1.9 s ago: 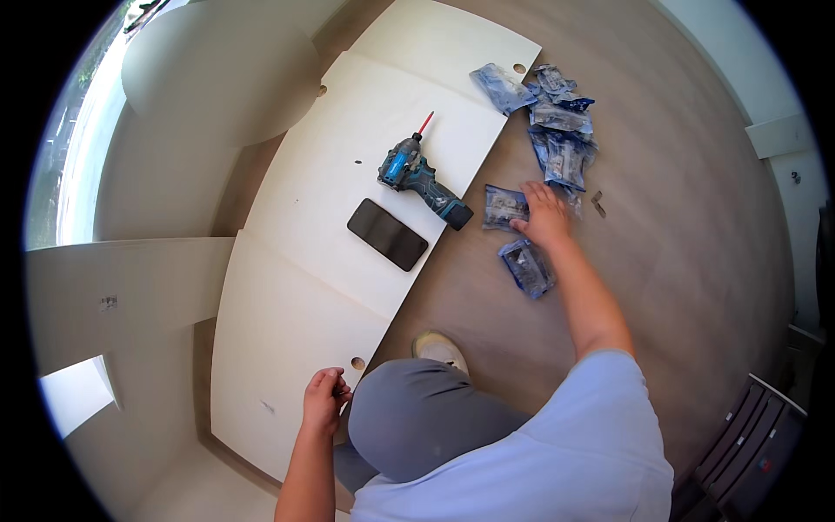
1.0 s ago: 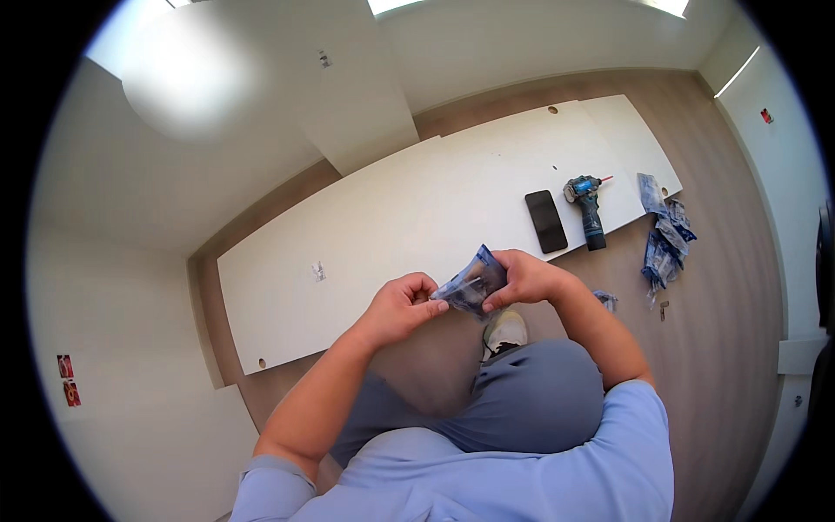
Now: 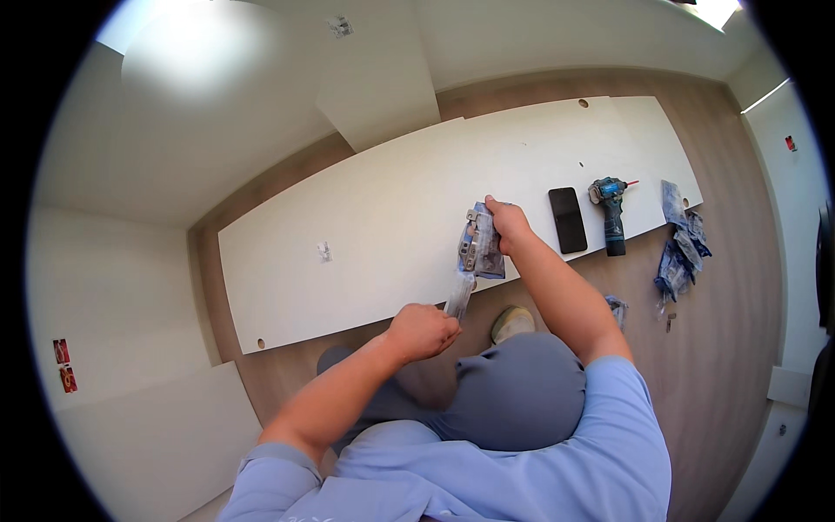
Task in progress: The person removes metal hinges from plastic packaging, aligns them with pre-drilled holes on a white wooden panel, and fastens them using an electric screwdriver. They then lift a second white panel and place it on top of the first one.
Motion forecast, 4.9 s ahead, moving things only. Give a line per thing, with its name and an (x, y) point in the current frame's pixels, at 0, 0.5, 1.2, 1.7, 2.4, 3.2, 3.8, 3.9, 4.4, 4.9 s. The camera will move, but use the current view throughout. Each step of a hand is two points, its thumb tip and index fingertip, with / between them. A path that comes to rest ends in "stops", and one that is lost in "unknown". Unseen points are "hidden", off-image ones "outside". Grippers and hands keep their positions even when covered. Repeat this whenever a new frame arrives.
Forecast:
blue plastic hinge bag: (485, 251) (483, 252) (613, 325) (617, 309) (617, 309) (617, 309) (617, 309) (617, 309) (617, 309) hidden
metal cabinet hinge: (470, 241) (438, 229) (436, 230) (385, 247) (305, 365) (272, 350) (271, 350) (270, 348) (263, 351) (263, 351)
metal cabinet hinge: hidden (486, 249) (516, 248) (509, 256) (477, 287) (480, 292) (473, 296) stops
small clear screw packet: hidden (451, 233) (451, 233) (451, 233) (451, 233) (451, 233) (451, 233) (451, 233) (486, 216) (533, 214)
left hand: (457, 331)/(439, 334) (432, 327)/(417, 334) (428, 244)/(415, 225) (393, 262)/(384, 243) (311, 371)/(300, 360) (282, 358)/(271, 345) (281, 360)/(271, 343) (279, 358)/(267, 343) (345, 369)/(344, 360) (360, 365)/(355, 370)
right hand: (486, 196)/(479, 210) (492, 205)/(495, 230) (609, 304)/(624, 297) (523, 255)/(508, 243) (482, 305)/(483, 280) (498, 310)/(492, 275) (497, 299)/(495, 279) (494, 272)/(493, 259) (490, 219)/(484, 216) (448, 37)/(458, 21)

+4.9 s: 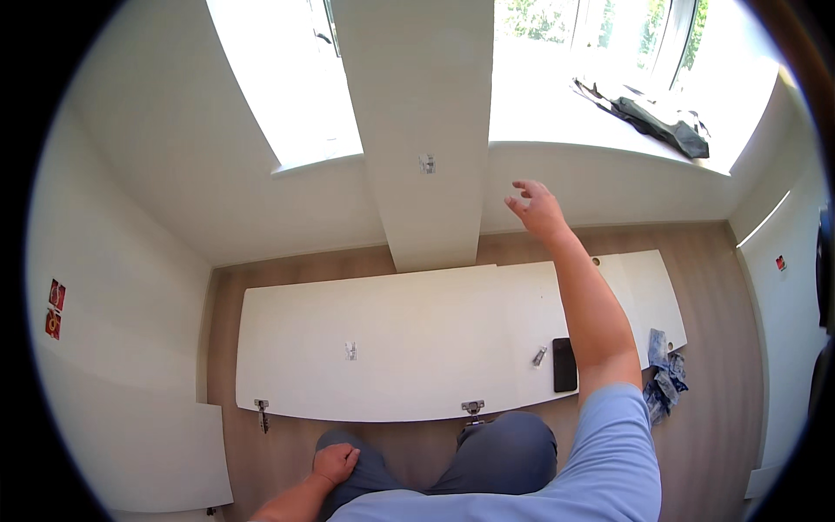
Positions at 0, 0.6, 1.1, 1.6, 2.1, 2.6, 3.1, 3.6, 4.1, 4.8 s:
short white wooden panel: (425, 150) (431, 114) (396, 128) (364, 198) (390, 320) (370, 342) (360, 347) (357, 359) (358, 318) (400, 350)
left hand: (358, 453)/(351, 456) (364, 444)/(359, 447) (362, 443)/(357, 447) (472, 351)/(476, 327) (355, 380)/(351, 395) (328, 383)/(335, 402) (313, 385)/(317, 399) (276, 382)/(280, 398) (260, 314)/(241, 307) (315, 312)/(308, 299)
right hand: (508, 201)/(517, 186) outside outside unknown

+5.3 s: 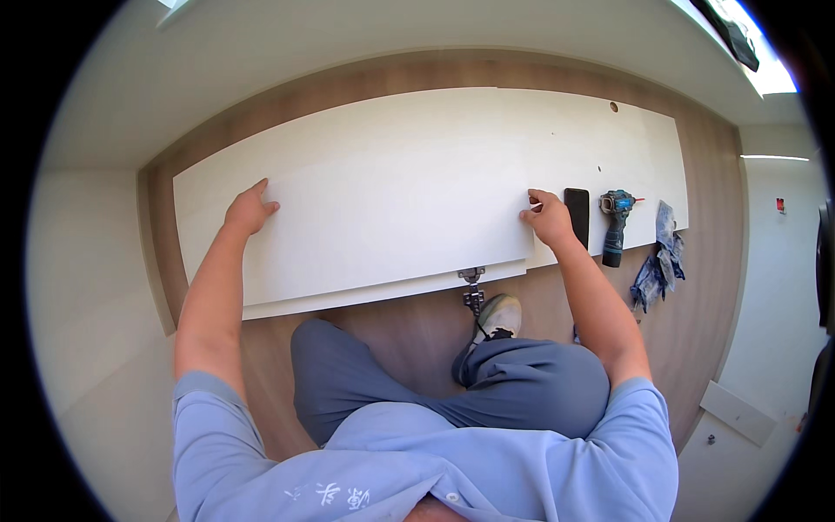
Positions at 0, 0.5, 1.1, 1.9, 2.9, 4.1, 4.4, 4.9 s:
short white wooden panel: (372, 215) (351, 203) stops
blue cordless electric screwdriver: (616, 218) (618, 210) (630, 279) (537, 325) (536, 299) (528, 304) (518, 312) (523, 311)
left hand: (274, 206)/(263, 181) (328, 270)/(332, 265) (414, 299)/(421, 297) (457, 296)/(463, 296) (444, 296)/(460, 270) (452, 301)/(449, 303) (451, 301)/(456, 300) (461, 311)/(464, 302)
right hand: (522, 212)/(531, 194) (605, 229)/(627, 220) (596, 283)/(603, 259) (530, 343)/(526, 322) (537, 319)/(539, 303) (541, 319)/(537, 300) (528, 328)/(521, 311) (534, 334)/(516, 309)

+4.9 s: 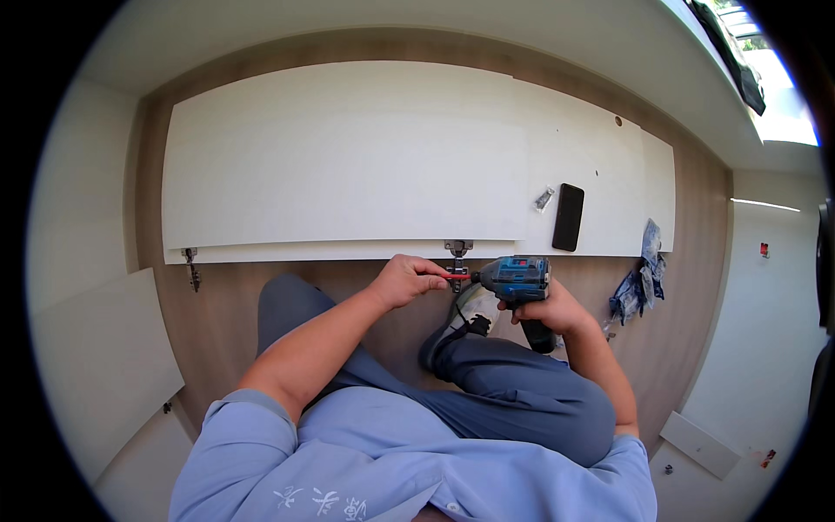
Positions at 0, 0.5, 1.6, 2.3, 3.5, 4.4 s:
blue cordless electric screwdriver: (518, 283) (525, 283) (509, 272) (514, 271) (428, 246) (258, 235)
left hand: (444, 287)/(447, 279) (447, 285)/(450, 279) (417, 297)/(425, 296) (416, 296)/(424, 295) (323, 238)/(340, 247) (218, 255)/(226, 254)
right hand: (521, 317)/(504, 289) (524, 311)/(510, 284) (512, 296)/(515, 281) (515, 295)/(516, 283) (449, 286)/(436, 258) (268, 266)/(262, 251)

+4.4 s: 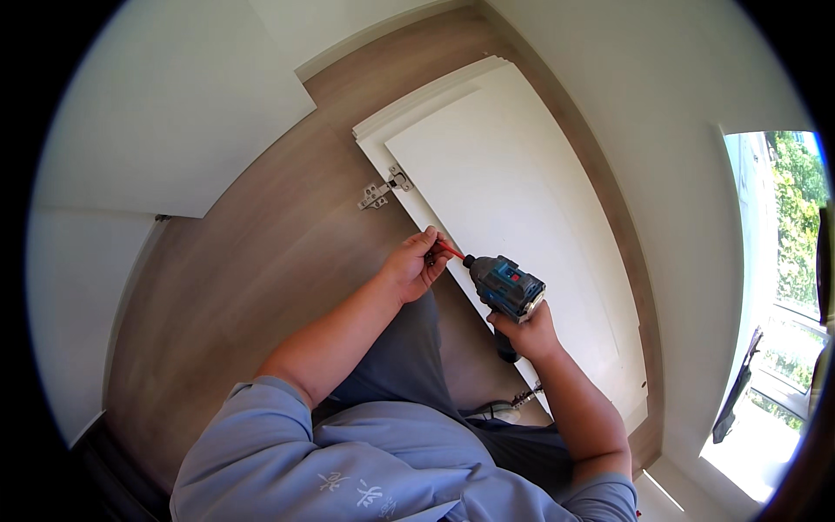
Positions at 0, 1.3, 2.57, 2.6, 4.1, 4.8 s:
blue cordless electric screwdriver: (506, 290) (462, 218) (450, 182) (449, 182) (452, 184) (443, 180)
left hand: (429, 226)/(439, 238) (384, 205)/(399, 182) (384, 202)/(399, 181) (383, 202)/(399, 180) (381, 200)/(397, 180) (388, 196)/(395, 177)
right hand: (492, 317)/(493, 298) (457, 244)/(464, 240) (460, 212)/(470, 211) (460, 210)/(470, 210) (462, 213)/(471, 209) (460, 200)/(466, 199)

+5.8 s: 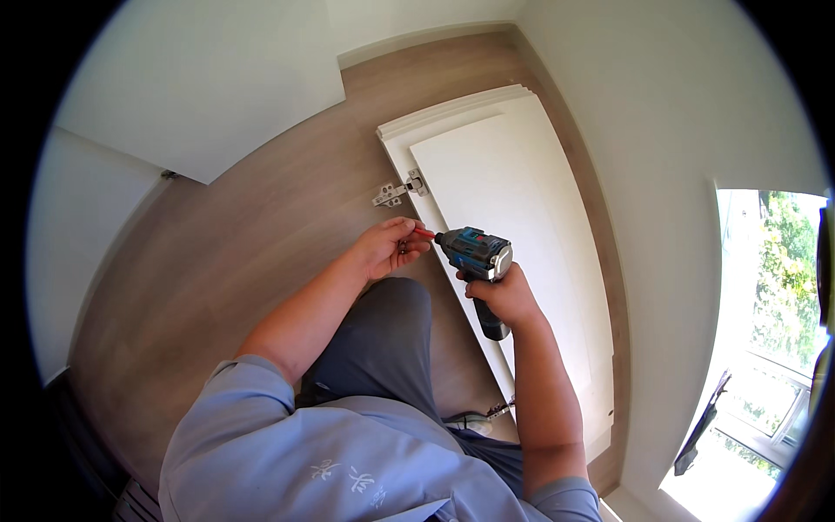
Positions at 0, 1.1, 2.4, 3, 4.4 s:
short white wooden panel: (522, 235) (522, 235) (522, 235) (522, 235) (522, 270)
blue cordless electric screwdriver: (478, 258) (462, 204) (514, 237) hidden hidden
left hand: (409, 221)/(421, 227) (417, 187)/(424, 179) (433, 334)/(427, 333) (430, 334)/(426, 330) (416, 320)/(414, 309)
right hand: (472, 290)/(466, 268) (453, 227)/(459, 226) (510, 263)/(515, 248) (461, 458)/(477, 454) (547, 406)/(542, 403)

